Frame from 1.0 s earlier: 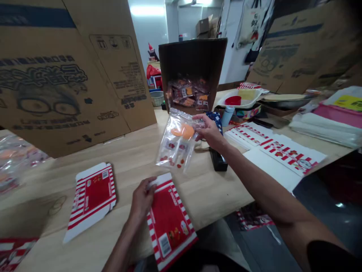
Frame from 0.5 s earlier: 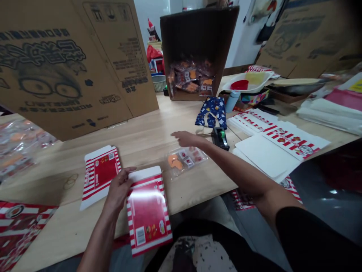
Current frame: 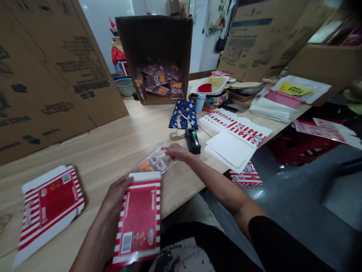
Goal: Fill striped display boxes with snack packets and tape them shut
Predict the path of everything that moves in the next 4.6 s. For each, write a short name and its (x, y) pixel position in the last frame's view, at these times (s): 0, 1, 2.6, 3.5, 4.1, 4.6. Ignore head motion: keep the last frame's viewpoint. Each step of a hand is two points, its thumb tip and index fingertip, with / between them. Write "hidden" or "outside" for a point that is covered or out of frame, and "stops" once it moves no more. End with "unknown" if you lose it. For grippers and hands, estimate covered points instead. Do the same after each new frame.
clear snack packet: (158, 160) (152, 142) (146, 159) (98, 177) (117, 178) (119, 171)
small red striped snack carton: (139, 218) (153, 237) (159, 243) (115, 197) (121, 189) (122, 179)
left hand: (138, 176)/(135, 176) (120, 195)/(124, 189) (126, 204)/(121, 202) (76, 183)/(82, 170) (106, 195)/(99, 182) (107, 187)/(102, 180)
right hand: (166, 150)/(167, 150) (156, 124)/(142, 122) (132, 137)/(117, 146) (118, 168)/(111, 171) (131, 175)/(137, 175) (140, 165)/(138, 165)

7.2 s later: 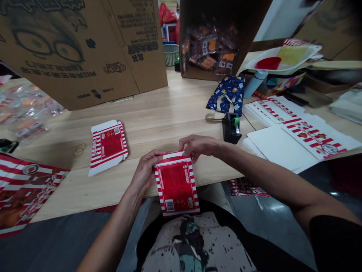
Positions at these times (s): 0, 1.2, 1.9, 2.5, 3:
small red striped snack carton: (176, 184) (197, 138) (200, 139) (193, 142) (196, 140)
left hand: (165, 158)/(164, 155) (186, 134)/(188, 129) (191, 139)/(195, 136) (193, 147)/(187, 134) (196, 145)/(198, 142)
right hand: (184, 158)/(181, 152) (244, 129)/(243, 129) (234, 139)/(236, 141) (198, 146)/(200, 117) (196, 144)/(202, 121)

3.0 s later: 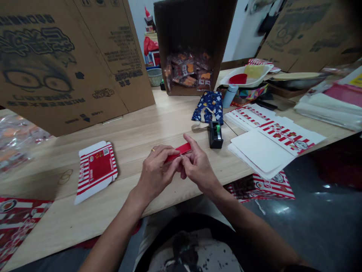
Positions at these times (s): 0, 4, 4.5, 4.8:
small red striped snack carton: (178, 153) (170, 155) (170, 155) (172, 149)
right hand: (178, 158)/(183, 135) (65, 137)/(62, 139) (174, 141)/(177, 141) (175, 143)/(178, 145)

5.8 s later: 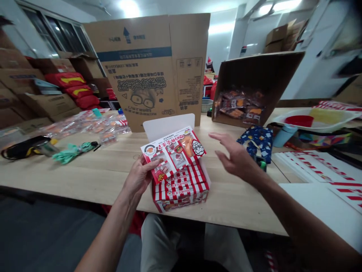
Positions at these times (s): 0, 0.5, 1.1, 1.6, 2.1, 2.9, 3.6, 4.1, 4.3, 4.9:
small red striped snack carton: (173, 153) (183, 144) (170, 130) (178, 144) (175, 151) (179, 154) (180, 155) (175, 159) stops
striped display box with lid: (181, 187) (181, 187) (181, 187) (181, 187) (174, 188) (172, 192) (175, 191) (178, 193) (182, 192) (184, 187)
left hand: (163, 162)/(159, 152) (172, 161)/(167, 150) unknown
right hand: (216, 153)/(207, 138) (194, 155)/(189, 150) (182, 134)/(176, 129) (185, 144)/(180, 141) (175, 154)/(174, 150) (179, 156)/(180, 154) (171, 154)/(158, 148) (161, 165)/(157, 159) (163, 165)/(158, 161) (187, 152)/(180, 147)

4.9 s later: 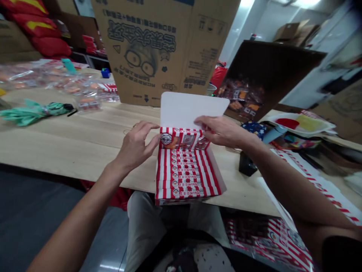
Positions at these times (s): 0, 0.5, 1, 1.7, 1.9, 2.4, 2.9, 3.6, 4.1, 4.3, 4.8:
striped display box with lid: (187, 172) (187, 172) (187, 172) (187, 172) (187, 172) (187, 172) (195, 167) (193, 168) (193, 168) (193, 168) (191, 155)
left hand: (161, 135)/(161, 128) (176, 136)/(175, 129) (191, 137)/(190, 128) (173, 131)/(174, 133) unknown
right hand: (201, 134)/(193, 127) (201, 138)/(202, 131) (203, 159)/(195, 150) (211, 144)/(203, 130) (213, 147)/(202, 133) (211, 140)/(203, 138) (176, 144)/(169, 144) (208, 152)/(199, 139) (202, 155)/(193, 147) (223, 143)/(215, 135) (208, 143)/(202, 136)

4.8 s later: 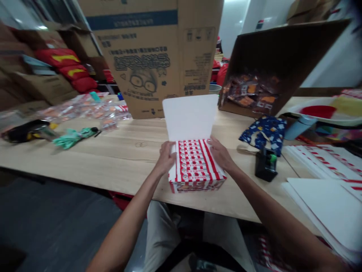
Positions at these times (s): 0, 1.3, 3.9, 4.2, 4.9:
striped display box with lid: (194, 162) (193, 162) hidden (208, 155) (195, 153)
left hand: (178, 153)/(174, 142) (188, 179)/(186, 163) unknown
right hand: (210, 149)/(205, 142) (213, 179)/(203, 161) unknown

